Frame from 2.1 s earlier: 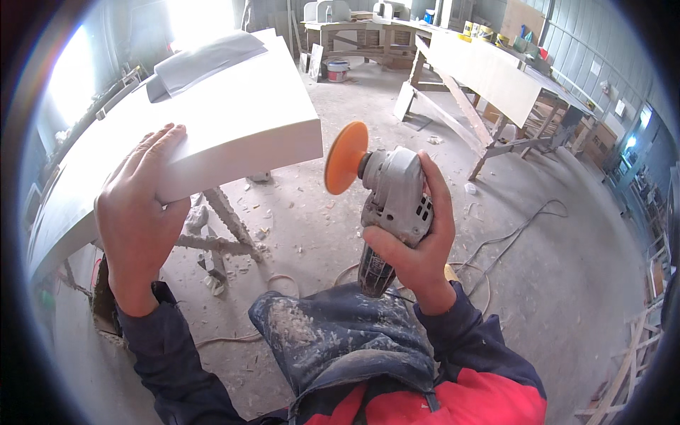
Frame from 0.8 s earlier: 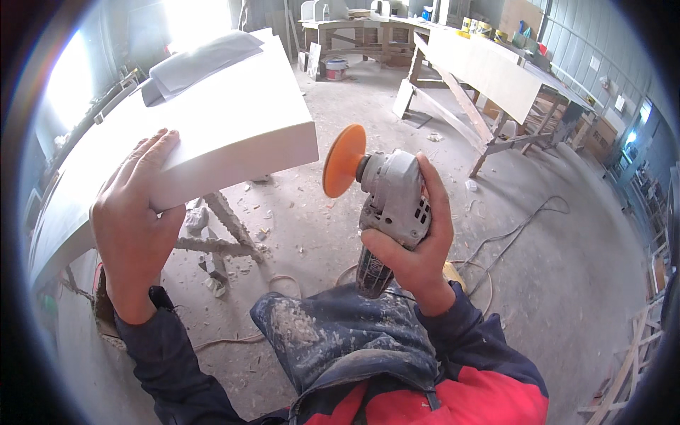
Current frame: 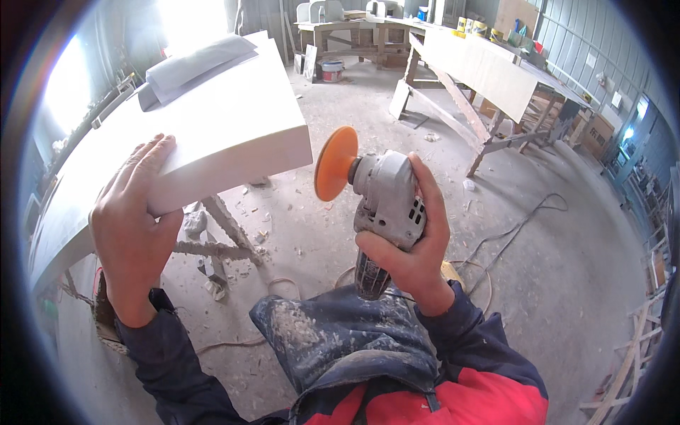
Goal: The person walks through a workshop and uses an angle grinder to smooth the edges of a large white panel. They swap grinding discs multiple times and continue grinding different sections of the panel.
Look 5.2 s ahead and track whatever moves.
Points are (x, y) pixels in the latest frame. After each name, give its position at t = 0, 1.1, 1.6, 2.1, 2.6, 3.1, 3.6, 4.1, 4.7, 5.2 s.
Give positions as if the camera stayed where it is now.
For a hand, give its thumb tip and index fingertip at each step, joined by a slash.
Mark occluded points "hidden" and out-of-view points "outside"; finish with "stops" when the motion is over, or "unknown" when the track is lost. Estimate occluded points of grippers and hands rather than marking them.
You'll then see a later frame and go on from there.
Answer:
teal and gray angle grinder: (386, 220) (381, 215) (383, 220) (380, 210) (387, 216) (385, 213) (383, 210) (379, 203) (396, 267) (399, 294)
orange and white sanding pad: (337, 164) (326, 156) (332, 164) (317, 150) (340, 156) (331, 156) (331, 155) (320, 150) (366, 207) (377, 242)
left hand: (159, 192)/(164, 140) (170, 189)/(165, 136) (161, 187)/(165, 139) (162, 192)/(167, 142) (160, 188)/(167, 139) (158, 186)/(164, 138) (158, 189)/(163, 137) (161, 187)/(166, 135) (206, 178)/(191, 132) (217, 165)/(213, 119)
right hand: (361, 243)/(409, 155) (354, 236)/(408, 144) (364, 238)/(408, 153) (353, 234)/(409, 132) (365, 233)/(411, 150) (361, 233)/(407, 142) (362, 225)/(404, 142) (355, 226)/(399, 134) (398, 242)/(400, 201) (411, 253)/(396, 258)

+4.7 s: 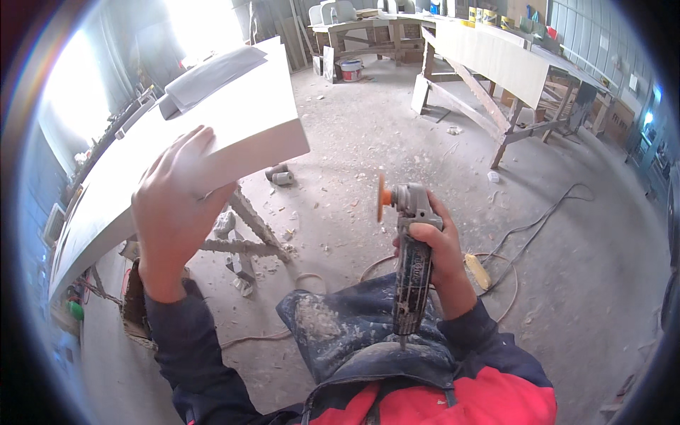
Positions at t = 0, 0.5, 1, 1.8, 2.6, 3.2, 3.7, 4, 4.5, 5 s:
teal and gray angle grinder: (413, 255) (420, 285) (427, 229) (434, 124) (398, 80) (442, 51) (440, 25) (442, 28) (444, 23) (430, 19)
orange and white sanding pad: (381, 197) (398, 233) (406, 176) (429, 107) (376, 48) (432, 31) (454, 16) (457, 24) (455, 23) (438, 16)
metal cutting disc with yellow and blue center: hidden hidden hidden hidden hidden (422, 18) (422, 18) (422, 18) (422, 18) (405, 16)
left hand: (223, 174)/(207, 134) (234, 162)/(228, 121) (292, 227)/(297, 185) (394, 160)/(400, 114) (350, 88)/(347, 88) (364, 68)/(364, 71) (384, 40)/(386, 39) (413, 36)/(417, 32) (418, 38)/(420, 33) (400, 31)/(402, 30)
right hand: (413, 230)/(416, 190) (432, 243)/(417, 249) (437, 180)/(423, 195) (452, 106)/(442, 125) (404, 52)/(386, 66) (453, 34)/(430, 38) (462, 18)/(442, 19) (463, 26)/(448, 24) (460, 22)/(448, 24) (446, 15)/(432, 19)

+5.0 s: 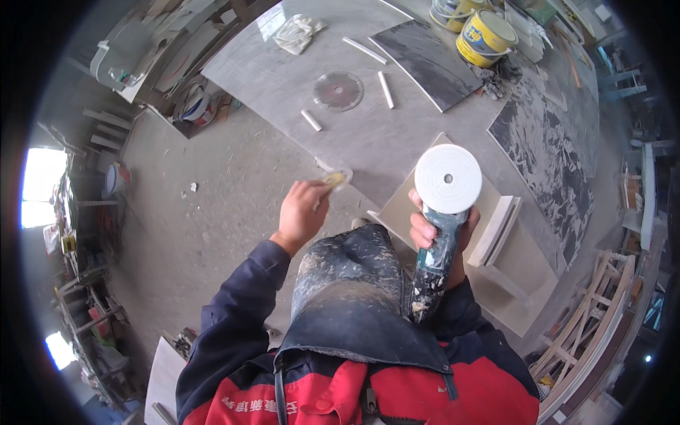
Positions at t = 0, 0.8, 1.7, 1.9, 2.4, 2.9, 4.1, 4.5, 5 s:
teal and gray angle grinder: (437, 250) (263, 331) outside outside outside (236, 421) outside outside outside
orange and white sanding pad: (448, 178) (208, 308) outside outside outside (211, 418) (218, 420) stops
metal cutting disc with yellow and blue center: (336, 180) (221, 384) outside outside outside outside outside outside outside
left hand: (328, 196)/(330, 185) (229, 382)/(227, 377) outside outside outside outside outside outside outside
right hand: (480, 204)/(426, 183) (224, 292)/(219, 315) (222, 424)/outside outside outside/(238, 423) (203, 415)/(215, 414) outside (246, 424)/outside (246, 424)/outside

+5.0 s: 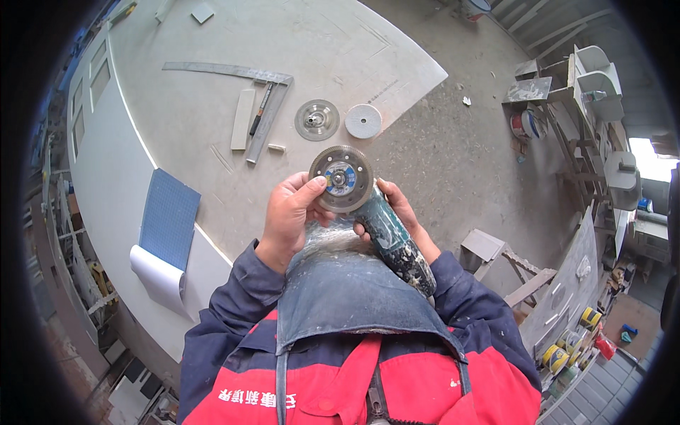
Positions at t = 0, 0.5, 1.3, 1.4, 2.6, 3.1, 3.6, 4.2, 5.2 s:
teal and gray angle grinder: (388, 232) (394, 237) (394, 239) (392, 238) (357, 350) (313, 391) (252, 410) (240, 422) (204, 404)
metal cutting disc with yellow and blue center: (341, 178) (356, 178) (356, 177) (352, 177) (336, 304) (291, 363) (235, 386) (229, 407) (198, 391)
small metal lock nut: (316, 119) (316, 119) (352, 177) (351, 177) (332, 327) (286, 385) (235, 385) (225, 418) (219, 406)
left hand: (321, 176)/(325, 185) (306, 139)/(301, 129) (333, 181)/(334, 161) (339, 187)/(342, 166) (324, 326)/(328, 330) (278, 381)/(282, 389) (214, 397)/(216, 405) (216, 411)/(223, 417) (201, 379)/(198, 380)
right hand: (381, 180)/(347, 191) (394, 184)/(356, 188) (394, 185)/(359, 192) (393, 184)/(357, 192) (371, 315)/(338, 311) (322, 370)/(292, 368) (259, 398)/(238, 389) (247, 415)/(232, 407) (207, 404)/(207, 385)

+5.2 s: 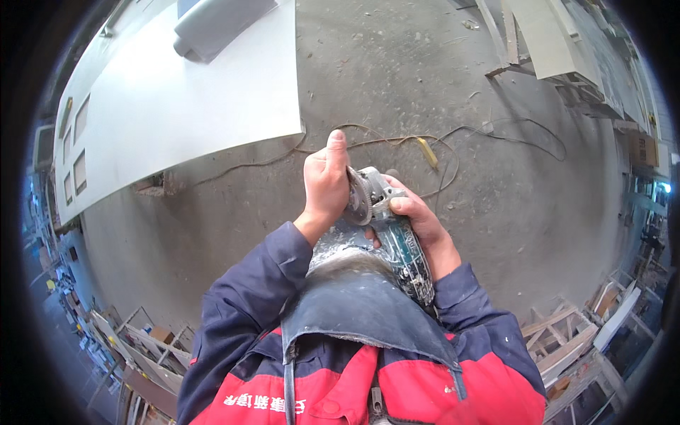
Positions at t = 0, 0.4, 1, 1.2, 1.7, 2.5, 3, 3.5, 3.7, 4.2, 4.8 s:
teal and gray angle grinder: (396, 236) (417, 208) (419, 176) (393, 171) (374, 170) (363, 153) stops
metal cutting disc with yellow and blue center: (358, 197) (401, 132) (420, 117) (379, 129) (355, 134) (342, 116) (337, 115) (334, 116) stops
small metal lock nut: (408, 128) (396, 131) (418, 116) (376, 128) (352, 132) (339, 115) (334, 115) (331, 116) stops
left hand: (336, 133)/(340, 173) (371, 197)/(355, 150) (341, 200)/(340, 155) (277, 117)/(272, 91) (270, 104)/(263, 89) (375, 173)/(365, 144) stops
right hand: (395, 200)/(367, 180) (442, 167)/(405, 141) (439, 149)/(426, 128) (403, 159)/(401, 119) (378, 165)/(377, 117) (362, 155)/(362, 107) (358, 152)/(356, 106) (356, 152)/(353, 106) stops

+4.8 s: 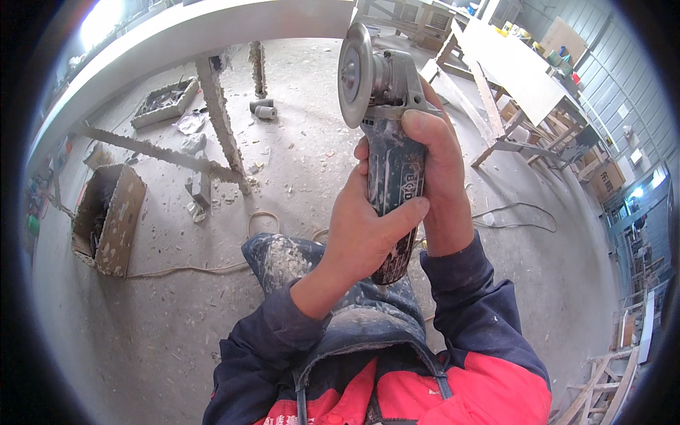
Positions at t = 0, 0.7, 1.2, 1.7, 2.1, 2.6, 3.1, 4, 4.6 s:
teal and gray angle grinder: (395, 161) (397, 158) (400, 156) (400, 154) (401, 151) (403, 150) (401, 147) (400, 145) (394, 161)
metal cutting disc with yellow and blue center: (355, 75) (357, 71) (359, 68) (358, 64) (358, 60) (360, 59) (357, 56) (354, 56) (351, 77)
small metal lock nut: (348, 75) (350, 71) (352, 68) (351, 64) (352, 60) (353, 59) (350, 56) (348, 56) (345, 77)
left hand: (423, 200)/(391, 168) (425, 198)/(395, 163) (429, 196)/(396, 162) (427, 193)/(400, 156) unknown
right hand: (410, 114)/(386, 71) (409, 113)/(387, 66) (419, 101)/(389, 68) (416, 102)/(389, 62) (415, 103)/(390, 57) (416, 100)/(391, 54) (422, 88)/(388, 57) (414, 96)/(390, 53) (407, 115)/(388, 71)

